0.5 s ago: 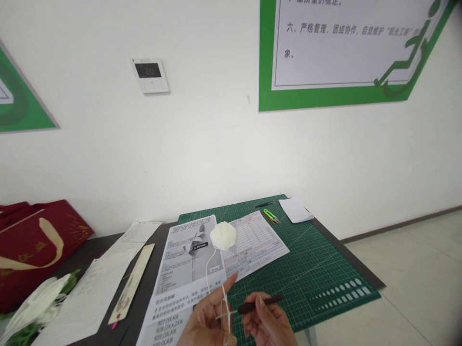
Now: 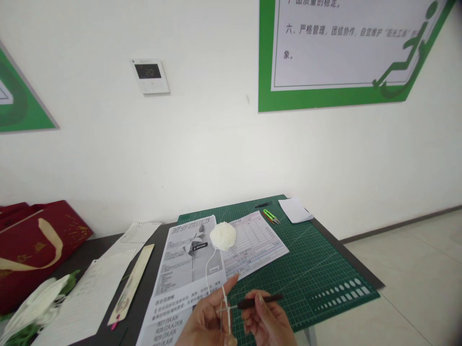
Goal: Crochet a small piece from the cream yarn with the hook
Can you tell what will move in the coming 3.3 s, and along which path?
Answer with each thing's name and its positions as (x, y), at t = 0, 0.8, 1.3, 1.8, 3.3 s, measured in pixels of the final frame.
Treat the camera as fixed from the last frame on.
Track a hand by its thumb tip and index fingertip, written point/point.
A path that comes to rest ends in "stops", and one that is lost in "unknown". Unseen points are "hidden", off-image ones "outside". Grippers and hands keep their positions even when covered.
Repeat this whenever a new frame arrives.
dark-handled crochet hook: (249, 304) hidden hidden (262, 313) (260, 309)
cream yarn strand and crochet piece: (228, 315) (233, 308) (218, 321) (221, 325) (223, 329)
left hand: outside/(235, 279) (234, 325)/(230, 278) outside/(237, 291) outside/(237, 298) outside/(227, 307)

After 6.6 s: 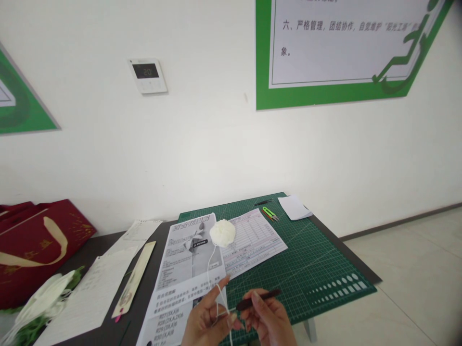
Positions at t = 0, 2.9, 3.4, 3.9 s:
left hand: (236, 315)/(229, 279) (241, 339)/(239, 290) (237, 322)/(235, 280) (239, 327)/(233, 278)

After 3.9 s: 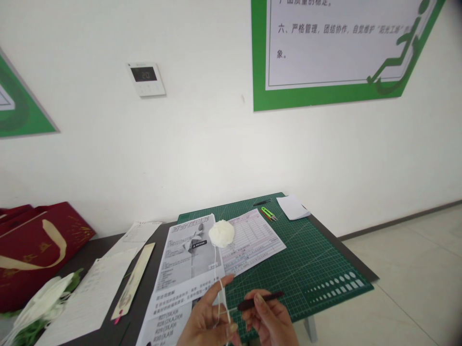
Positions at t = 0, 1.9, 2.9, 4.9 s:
dark-handled crochet hook: (250, 304) (257, 312) (249, 300) (258, 308)
cream yarn strand and crochet piece: (228, 317) (216, 321) (230, 315) (217, 316)
left hand: (237, 326)/(232, 278) (211, 334)/(229, 298) (239, 322)/(233, 274) (214, 332)/(235, 287)
right hand: (257, 296)/(248, 297) (267, 307)/(256, 309) (256, 295)/(249, 294) (265, 311)/(257, 306)

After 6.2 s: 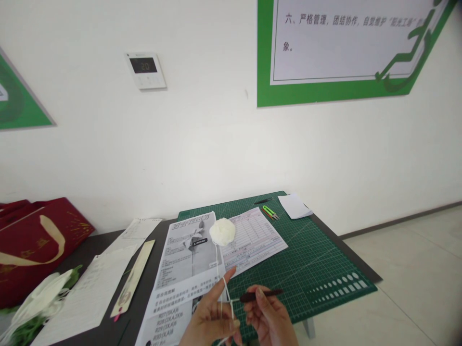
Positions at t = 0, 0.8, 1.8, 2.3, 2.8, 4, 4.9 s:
cream yarn strand and crochet piece: (232, 311) (229, 311) (228, 309) (223, 318) (219, 321) (229, 317) (228, 310)
left hand: (240, 322)/(232, 269) (238, 317)/(229, 275) (234, 304)/(218, 269) (227, 329)/(233, 284) (218, 336)/(237, 287) (236, 324)/(228, 266) (237, 315)/(223, 268)

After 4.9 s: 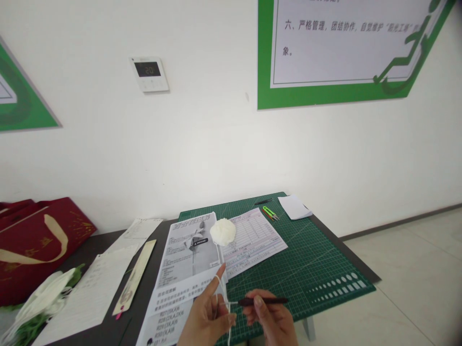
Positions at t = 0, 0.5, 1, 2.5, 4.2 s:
cream yarn strand and crochet piece: (228, 309) (226, 317) (221, 318) (233, 312) (220, 319)
left hand: (237, 312)/(223, 267) (225, 333)/(238, 284) (217, 339)/(239, 283) (242, 323)/(234, 268) (213, 341)/(240, 284)

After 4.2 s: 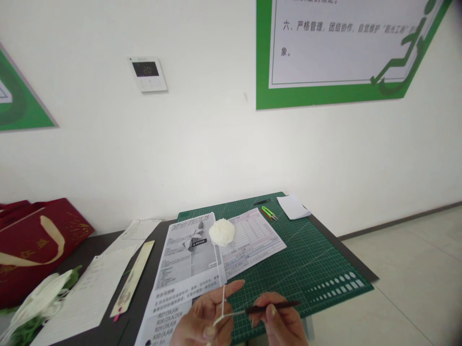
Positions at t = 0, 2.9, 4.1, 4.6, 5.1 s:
dark-handled crochet hook: hidden (265, 309) (254, 298) (253, 299) hidden
cream yarn strand and crochet piece: (219, 320) (221, 319) (234, 315) (233, 314) (230, 319)
left hand: (212, 342)/(239, 284) (213, 345)/(240, 290) (242, 334)/(240, 272) (242, 330)/(236, 271) (228, 344)/(244, 290)

